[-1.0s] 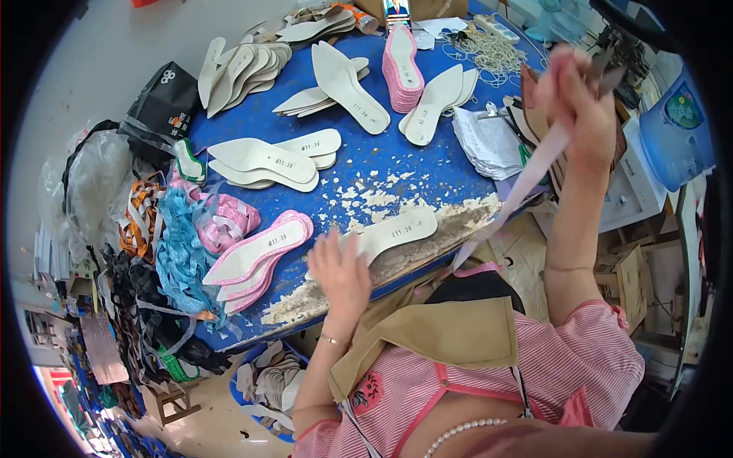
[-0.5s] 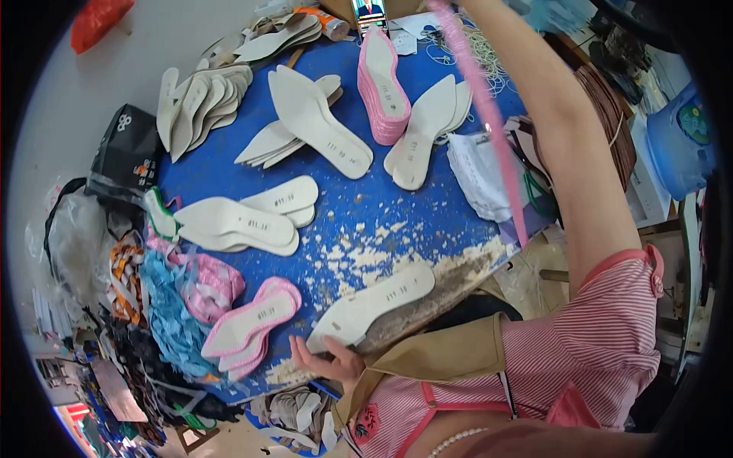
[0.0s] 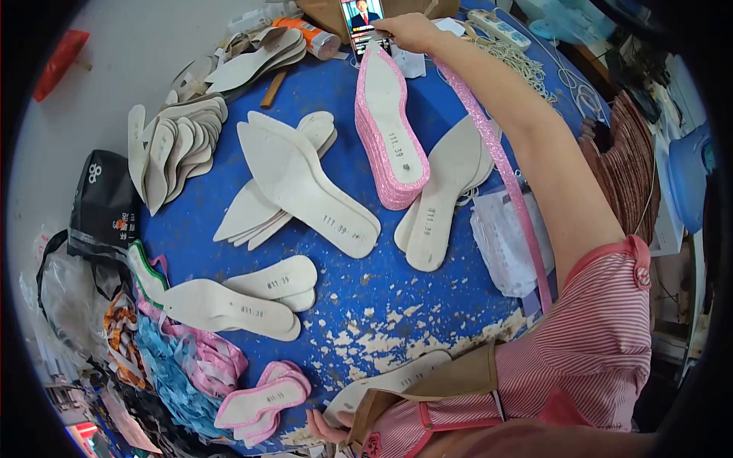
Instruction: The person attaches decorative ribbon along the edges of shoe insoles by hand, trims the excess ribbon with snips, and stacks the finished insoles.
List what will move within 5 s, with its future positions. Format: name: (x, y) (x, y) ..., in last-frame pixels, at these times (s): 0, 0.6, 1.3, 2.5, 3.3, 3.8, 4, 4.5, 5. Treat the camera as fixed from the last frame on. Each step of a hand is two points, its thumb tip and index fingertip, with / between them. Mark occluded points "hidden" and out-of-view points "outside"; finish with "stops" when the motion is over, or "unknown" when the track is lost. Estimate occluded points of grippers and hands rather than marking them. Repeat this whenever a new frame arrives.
white pointed insole: (387, 381) (379, 380) (379, 378) (385, 387) (377, 408) (368, 422) (374, 420) (394, 419) (406, 435)
pink glitter ribbon strip: (502, 160) (500, 155) (503, 147) (532, 316) (422, 443) (393, 421) (395, 419) (423, 416) (452, 424)
metal thread snips: (384, 33) (394, 4) hidden hidden (356, 428) (323, 409) (314, 410) (355, 410) (378, 437)
left hand: (334, 415)/(313, 410) (335, 413)/(315, 408) (334, 412)/(316, 407) (329, 430)/(316, 420) (338, 423)/(309, 408) (336, 429)/(304, 414) (336, 427)/(318, 415) (339, 428)/(337, 421) (368, 441)/(365, 433)
right hand: (392, 33)/(382, 31) (387, 10)/(388, 9) (389, 17)/(388, 13) unknown

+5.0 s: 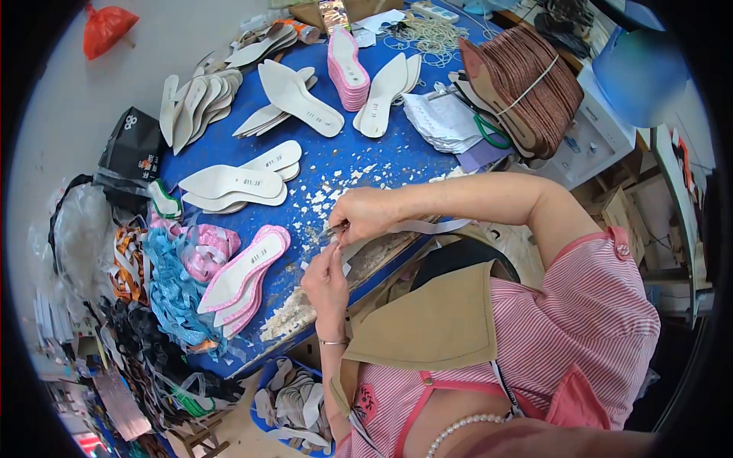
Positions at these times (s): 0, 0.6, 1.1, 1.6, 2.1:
white pointed insole: (364, 242) (380, 240) (324, 212) (297, 262) (277, 256)
pink glitter ribbon strip: (407, 227) (367, 226) (329, 194) (335, 237) (327, 245)
metal thread snips: (336, 230) (364, 223) (344, 188) (337, 229) (361, 228)
left hand: (331, 258)/(327, 249) (354, 242)/(354, 232) (275, 261)/(243, 251) (312, 247)/(306, 237) (306, 235)/(312, 233)
right hand: (346, 237)/(352, 230) (373, 235)/(375, 228) (344, 204)/(344, 197) (329, 241)/(334, 242) (357, 248)/(361, 246)

